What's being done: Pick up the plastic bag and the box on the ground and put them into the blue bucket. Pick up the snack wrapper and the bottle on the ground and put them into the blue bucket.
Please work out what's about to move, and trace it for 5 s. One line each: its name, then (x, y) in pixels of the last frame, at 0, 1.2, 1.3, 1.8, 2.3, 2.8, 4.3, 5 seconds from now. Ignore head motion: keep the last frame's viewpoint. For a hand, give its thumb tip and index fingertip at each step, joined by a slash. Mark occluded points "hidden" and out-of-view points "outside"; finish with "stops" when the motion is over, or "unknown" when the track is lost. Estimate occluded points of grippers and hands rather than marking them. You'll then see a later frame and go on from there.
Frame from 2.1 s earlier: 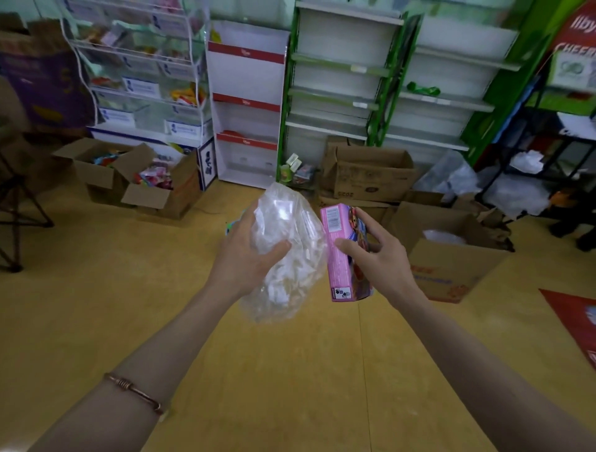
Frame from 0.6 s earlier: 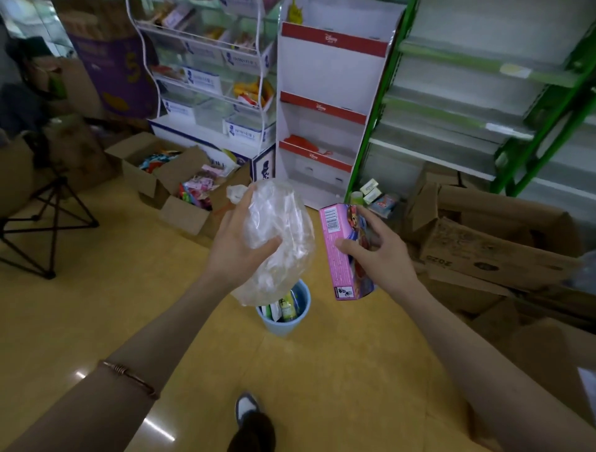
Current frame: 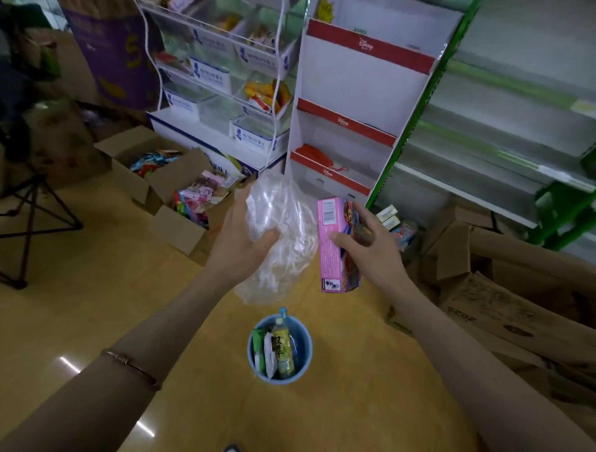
clear crumpled plastic bag: (277, 238) (271, 296) (272, 307) (271, 338) (275, 341) (275, 342) (273, 354) (273, 354)
pink box: (338, 245) (296, 282) (296, 295) (293, 328) (293, 336) stops
left hand: (281, 225)/(254, 181) (277, 293)/(253, 283) (276, 304)/(254, 294) (274, 345)/(255, 332) (277, 347)/(260, 330) (282, 350)/(263, 334) (260, 289)/(243, 285) outside
right hand: (330, 231)/(350, 200) (291, 280)/(290, 258) (292, 292)/(291, 270) (290, 329)/(291, 313) (292, 339)/(291, 319) (293, 338)/(295, 317) (268, 264)/(264, 255) (125, 430)/(85, 389)

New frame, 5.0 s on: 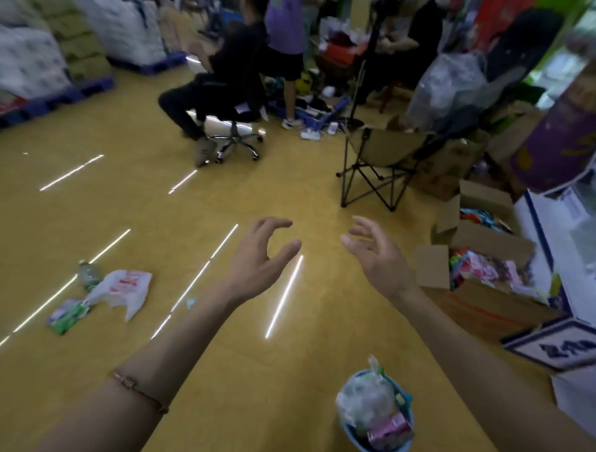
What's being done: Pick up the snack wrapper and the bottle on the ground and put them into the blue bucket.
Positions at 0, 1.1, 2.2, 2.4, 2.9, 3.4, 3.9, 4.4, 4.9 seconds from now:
left hand: (303, 240)/(295, 223) outside outside outside outside outside outside outside (33, 281)/(40, 266)
right hand: (343, 235)/(351, 214) outside outside outside outside outside outside outside/(16, 182) (51, 257)/(71, 249)

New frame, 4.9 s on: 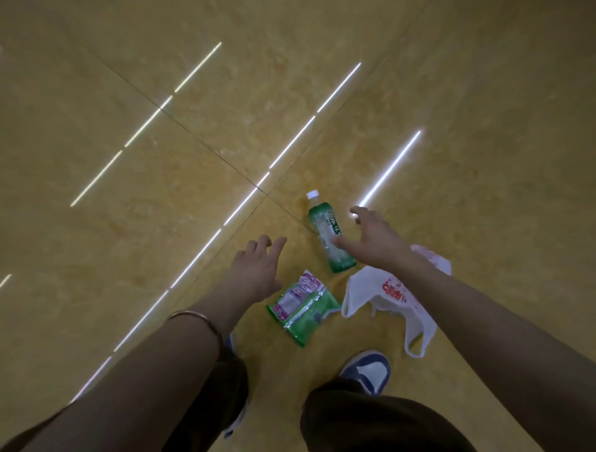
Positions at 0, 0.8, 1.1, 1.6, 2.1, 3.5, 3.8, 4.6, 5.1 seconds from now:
green and pink snack wrapper: (304, 308) (310, 306) (308, 287) (292, 261) hidden hidden hidden hidden hidden
green tea bottle with white cap: (330, 233) (322, 236) (330, 239) (370, 213) hidden hidden hidden hidden hidden
left hand: (284, 281)/(283, 233) (312, 301)/(296, 266) (311, 286)/(295, 260) (307, 259)/(292, 246) unknown
right hand: (331, 237)/(352, 206) (316, 256)/(334, 235) (324, 261)/(343, 242) (352, 247)/(380, 222) unknown

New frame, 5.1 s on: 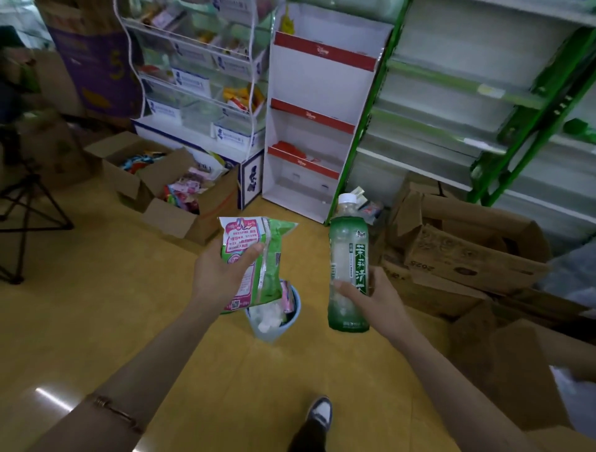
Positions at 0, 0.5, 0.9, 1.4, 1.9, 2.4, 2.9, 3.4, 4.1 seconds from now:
green and pink snack wrapper: (253, 261) (258, 213) (255, 203) (255, 249) (258, 288) (260, 298) (244, 283) (249, 268) (262, 276)
green tea bottle with white cap: (348, 266) (323, 190) (298, 186) (294, 225) (288, 271) (279, 284) stops
left hand: (259, 242)/(251, 243) (268, 191)/(263, 192) (263, 186)/(260, 184) (258, 232)/(256, 236) (257, 272)/(259, 277) (256, 284)/(254, 289) (242, 270)/(242, 274) (250, 261)/(248, 262) (258, 272)/(257, 267)
right hand: (335, 279)/(355, 267) (316, 209)/(324, 203) (293, 204)/(301, 200) (294, 242)/(299, 236) (286, 285)/(293, 281) (277, 295)/(284, 293) (274, 298)/(282, 290) (272, 293)/(282, 283) (271, 293)/(280, 281)

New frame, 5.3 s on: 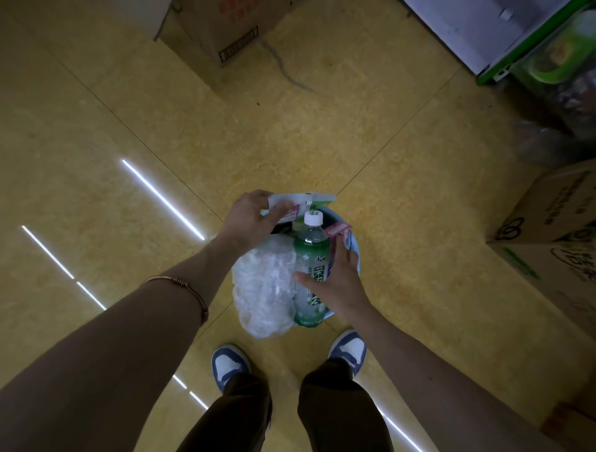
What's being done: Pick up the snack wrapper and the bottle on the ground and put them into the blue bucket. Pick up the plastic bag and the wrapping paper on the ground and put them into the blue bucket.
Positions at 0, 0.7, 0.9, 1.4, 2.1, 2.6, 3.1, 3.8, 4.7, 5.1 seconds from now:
left hand: (289, 201)/(284, 206) (298, 204)/(276, 170) (299, 194)/(273, 166) (285, 204)/(264, 164) unknown
right hand: (292, 273)/(338, 232) (293, 277)/(340, 234) (292, 277)/(344, 234) (297, 268)/(354, 219) unknown

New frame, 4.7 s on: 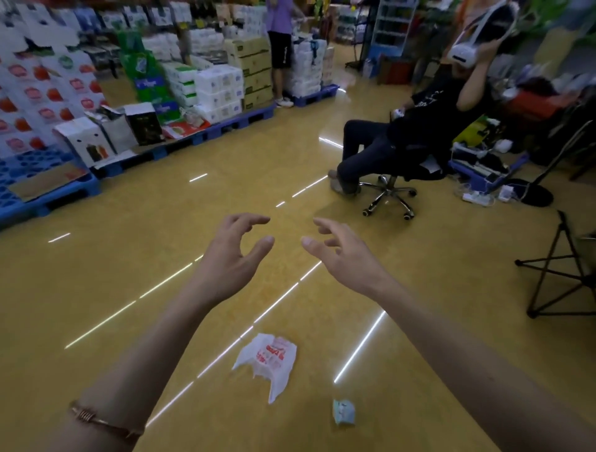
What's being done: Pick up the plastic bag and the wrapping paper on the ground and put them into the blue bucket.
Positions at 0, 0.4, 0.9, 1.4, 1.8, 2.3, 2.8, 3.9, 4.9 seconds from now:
white plastic bag with red print: (268, 361) (268, 361) (268, 361) (268, 361) (268, 361) (268, 361) (275, 362) (282, 364) (286, 353)
crumpled pale blue-green wrapping paper: (344, 411) (344, 411) (344, 411) (344, 411) (344, 411) (344, 411) (344, 411) (326, 377) (326, 362)
left hand: (272, 237)/(272, 217) (289, 204)/(295, 192) (307, 202)/(316, 194) (300, 281)/(306, 268) (286, 327)/(289, 311) (280, 369)/(299, 346) (286, 369)/(299, 351) (294, 355)/(297, 354) (296, 337)/(299, 333)
right hand: (304, 235)/(313, 214) (314, 207)/(330, 198) (329, 211)/(353, 211) (341, 287)/(361, 287) (328, 344)/(347, 342) (320, 373)/(333, 368) (326, 399)/(347, 385) (324, 382)/(329, 374) (321, 363)/(327, 358)

